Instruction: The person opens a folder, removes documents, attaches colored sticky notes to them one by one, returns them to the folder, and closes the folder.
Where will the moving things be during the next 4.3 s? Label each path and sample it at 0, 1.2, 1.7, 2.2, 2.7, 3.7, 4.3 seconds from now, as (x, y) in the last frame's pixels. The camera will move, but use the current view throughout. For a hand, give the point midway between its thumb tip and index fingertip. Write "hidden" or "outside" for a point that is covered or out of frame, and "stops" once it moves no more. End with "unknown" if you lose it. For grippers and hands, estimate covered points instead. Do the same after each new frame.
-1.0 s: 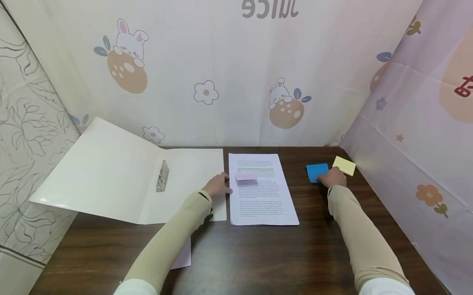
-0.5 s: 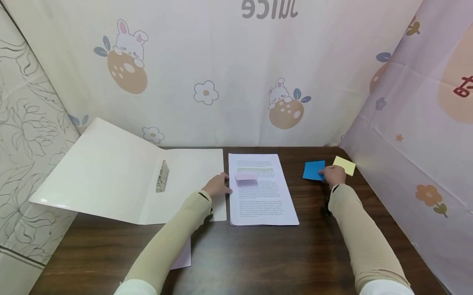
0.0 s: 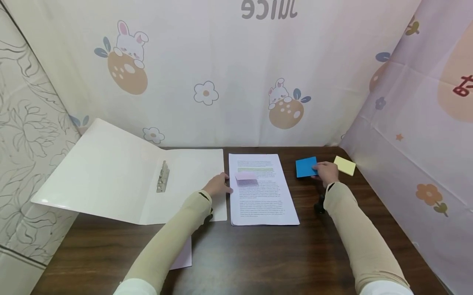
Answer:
blue sticky note pad: (307, 167) (291, 166) (284, 165) (277, 164) (266, 166) (249, 173) (247, 173)
left hand: (237, 185) (237, 182) (238, 177) (241, 177) (245, 175) (248, 170) (248, 168)
right hand: (323, 165) (307, 163) (300, 161) (293, 161) (282, 162) (265, 169) (259, 172)

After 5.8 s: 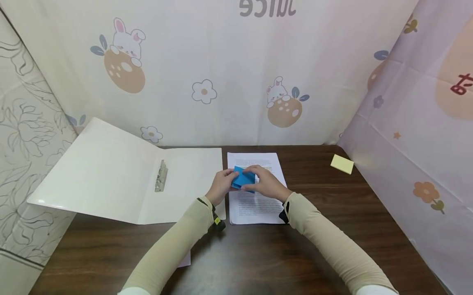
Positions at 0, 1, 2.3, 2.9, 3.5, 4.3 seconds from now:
blue sticky note pad: (242, 179) (242, 182) (239, 183) (235, 188) (228, 196) (217, 217)
single blue sticky note: (245, 177) (249, 173) (275, 165) (275, 166) (278, 167) (281, 168)
left hand: (246, 172) (248, 175) (242, 176) (239, 179) (236, 187) (226, 208)
right hand: (248, 180) (255, 174) (282, 167) (283, 169) (285, 170) (289, 170)

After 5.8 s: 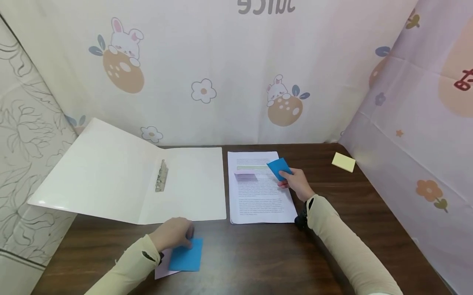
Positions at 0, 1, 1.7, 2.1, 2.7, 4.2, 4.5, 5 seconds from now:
single blue sticky note: (280, 170) (280, 169) (277, 169) (277, 169) (274, 170) (261, 178) (259, 180) (254, 184)
left hand: (197, 245) (201, 237) (209, 215) (214, 206) (220, 199) (248, 184) (250, 183) (253, 184)
right hand: (288, 172) (289, 171) (288, 172) (287, 172) (285, 173) (272, 184) (270, 186) (264, 188)

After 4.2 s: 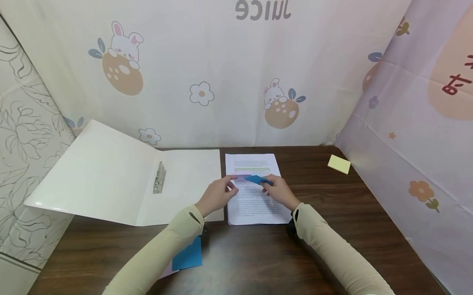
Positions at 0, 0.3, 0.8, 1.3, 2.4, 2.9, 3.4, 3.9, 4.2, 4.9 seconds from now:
single blue sticky note: (258, 179) (256, 181) (252, 185) (251, 186) (252, 183) (255, 175) (258, 173) (263, 180) stops
left hand: (245, 185) (247, 184) (250, 185) (252, 189) (253, 184) (257, 175) (261, 176) (265, 180) (266, 181) (266, 184)
right hand: (269, 185) (267, 187) (261, 190) (259, 189) (260, 181) (265, 173) (269, 170) (272, 177) (272, 179) (271, 182)

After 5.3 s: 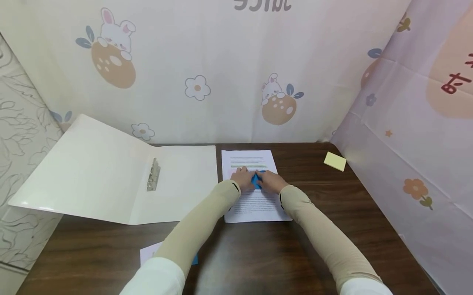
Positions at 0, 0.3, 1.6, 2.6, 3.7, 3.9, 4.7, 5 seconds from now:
left hand: (263, 179) (263, 180) (261, 178) (262, 179) (255, 180) (253, 186) (259, 213) (257, 219)
right hand: (263, 177) (263, 178) (270, 177) (268, 176) (272, 175) (274, 175) (283, 185) (289, 191)

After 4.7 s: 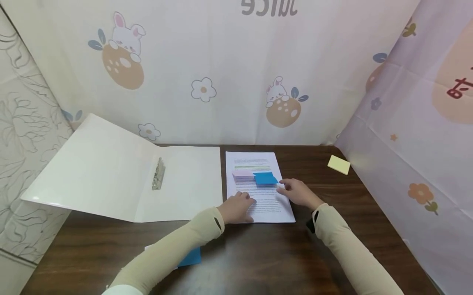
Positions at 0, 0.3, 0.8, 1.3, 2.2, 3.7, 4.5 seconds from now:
printed page with green highlighting: (258, 188) (258, 188) (258, 185) (253, 178) (216, 167) (198, 167) (198, 167)
left hand: (262, 214) (260, 220) (259, 214) (254, 203) (212, 194) (241, 216) (237, 192)
right hand: (286, 187) (292, 194) (295, 191) (292, 194) (285, 199) (285, 198) (280, 186)

